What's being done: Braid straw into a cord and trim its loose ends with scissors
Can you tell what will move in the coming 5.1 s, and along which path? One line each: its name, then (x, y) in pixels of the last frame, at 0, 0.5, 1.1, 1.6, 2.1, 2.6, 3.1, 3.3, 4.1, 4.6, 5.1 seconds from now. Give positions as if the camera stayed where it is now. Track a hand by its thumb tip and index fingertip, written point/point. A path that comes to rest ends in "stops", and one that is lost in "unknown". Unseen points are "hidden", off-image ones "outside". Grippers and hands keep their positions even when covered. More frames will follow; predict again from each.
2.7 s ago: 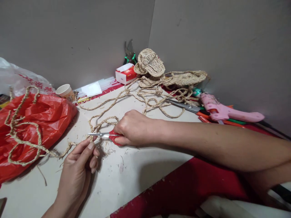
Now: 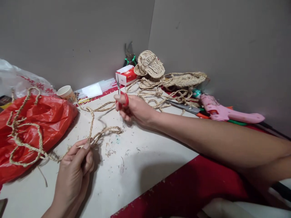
small red-handled scissors: (120, 94) (106, 138) (107, 138) (107, 138) (107, 134) (107, 133) (108, 141) (109, 142) (106, 128) (107, 113) (103, 113)
left hand: (91, 144)/(89, 143) (91, 143)/(89, 140) (93, 144)/(89, 141) (93, 144)/(89, 140) (93, 144)/(90, 139) (96, 144)/(92, 139) (95, 146)/(86, 135) (95, 146)/(85, 135) (93, 143)/(81, 133) (91, 145)/(84, 137) (91, 144)/(88, 134)
right hand: (113, 97)/(119, 110) (114, 142)/(120, 132) (114, 145)/(121, 138) (114, 142)/(121, 140) (113, 140)/(120, 135) (113, 139)/(121, 136) (116, 144)/(124, 139) (116, 148)/(123, 142) (110, 134)/(121, 136) (107, 122)/(120, 127) (90, 116)/(102, 125)

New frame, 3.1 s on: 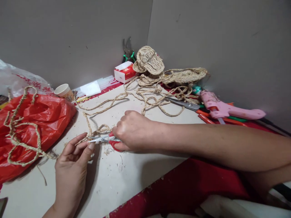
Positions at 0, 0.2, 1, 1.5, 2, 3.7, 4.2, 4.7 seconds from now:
small red-handled scissors: (107, 139) (108, 140) (104, 126) (104, 111) (101, 112) (119, 112) (118, 112) (116, 112)
braided straw cord: (90, 134) (90, 135) (89, 135) (91, 133) (89, 130) (99, 122) stops
left hand: (93, 144)/(84, 134) (93, 145)/(83, 134) (91, 142)/(79, 132) (89, 144)/(82, 136) (88, 143)/(85, 133) unknown
right hand: (115, 142)/(122, 137) (114, 147)/(122, 140) (108, 133)/(119, 135) (105, 121)/(118, 125) (87, 114)/(99, 123) (113, 116)/(126, 123) (112, 119)/(124, 125) (110, 119)/(122, 126)

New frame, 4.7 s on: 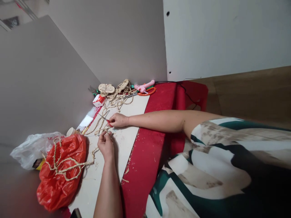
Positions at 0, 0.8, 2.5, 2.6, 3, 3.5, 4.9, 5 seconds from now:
small red-handled scissors: (108, 121) (104, 124) (94, 102) (93, 106) (94, 114) (97, 125) (116, 142) (116, 142)
braided straw cord: (104, 130) (106, 134) (78, 146) (91, 142) (98, 127) (103, 136) (106, 144) (106, 144)
right hand: (108, 126)/(115, 125) (103, 129)/(107, 131) (87, 101)/(92, 104) (86, 110)/(93, 111) (90, 121)/(97, 121) (95, 133)/(103, 131) (120, 139)/(121, 135) (120, 138)/(121, 135)

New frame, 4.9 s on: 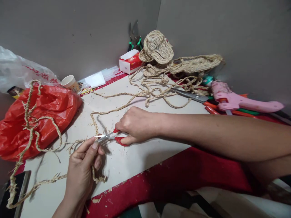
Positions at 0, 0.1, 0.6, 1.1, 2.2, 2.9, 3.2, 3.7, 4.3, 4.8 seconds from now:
small red-handled scissors: (111, 136) (112, 136) (112, 127) (112, 130) (112, 126) (111, 123) (111, 114) (112, 110) (113, 99) (110, 118)
braided straw cord: (97, 134) (97, 134) (94, 135) (96, 136) (95, 136) (96, 136) (105, 135) (113, 138) (110, 123) (102, 127)
left hand: (99, 143)/(97, 139) (98, 143)/(97, 140) (96, 143)/(94, 135) (96, 144)/(96, 134) (95, 143)/(94, 134) (97, 144)/(95, 135) (105, 149)/(104, 138) (107, 147)/(106, 138) (109, 125)/(108, 124) (103, 123)/(98, 123)
right hand: (120, 139)/(124, 132) (120, 138)/(125, 131) (119, 131)/(124, 125) (119, 133)/(123, 126) (118, 129)/(124, 127) (117, 127)/(125, 127) (105, 125)/(117, 130) (102, 125)/(112, 125) (105, 112)/(112, 114) (115, 123)/(121, 117)

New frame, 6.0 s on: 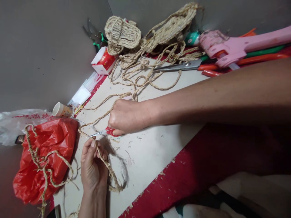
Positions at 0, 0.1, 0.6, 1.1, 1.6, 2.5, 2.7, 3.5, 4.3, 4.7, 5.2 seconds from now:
small red-handled scissors: (104, 132) (103, 130) (104, 131) (106, 133) (107, 134) (108, 134) (108, 133) (106, 128) (107, 134) (100, 127) (97, 119)
braided straw cord: (99, 150) (98, 150) (98, 149) (97, 149) (96, 148) (96, 148) (97, 148) (97, 148) (95, 140) (95, 138) (96, 137)
left hand: (99, 143)/(93, 141) (98, 142)/(93, 139) (96, 143)/(93, 139) (95, 143)/(95, 145) (95, 142)/(94, 136) (96, 144)/(94, 135) (96, 144)/(94, 134) (95, 143)/(93, 133) (99, 143)/(93, 138) (100, 141)/(98, 138) (105, 145)/(100, 136)
right hand: (112, 129)/(117, 125) (111, 130)/(116, 124) (113, 130)/(117, 126) (115, 134)/(120, 127) (115, 136)/(121, 127) (117, 136)/(122, 127) (117, 132)/(121, 128) (113, 129)/(119, 126) (112, 140)/(123, 133) (108, 132)/(120, 129) (103, 126)/(116, 121)

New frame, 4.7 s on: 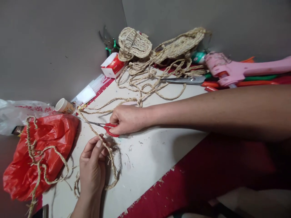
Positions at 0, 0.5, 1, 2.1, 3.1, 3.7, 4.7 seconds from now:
small red-handled scissors: (104, 125) (102, 117) (106, 123) (107, 131) (109, 130) (109, 131) (111, 135)
braided straw cord: (98, 136) (100, 135) (91, 135) (92, 136) (94, 135) (94, 137) (95, 138)
left hand: (103, 140)/(101, 137) (107, 144)/(103, 135) (97, 140)/(96, 133) (98, 141)/(94, 135) (99, 141)/(92, 133) (99, 142)/(93, 134) (98, 143)/(94, 137)
right hand: (111, 132)/(123, 130) (107, 125)/(121, 122) (111, 129)/(123, 125) (116, 132)/(121, 130) (116, 135)/(121, 127) (115, 136)/(123, 126) (117, 139)/(124, 130)

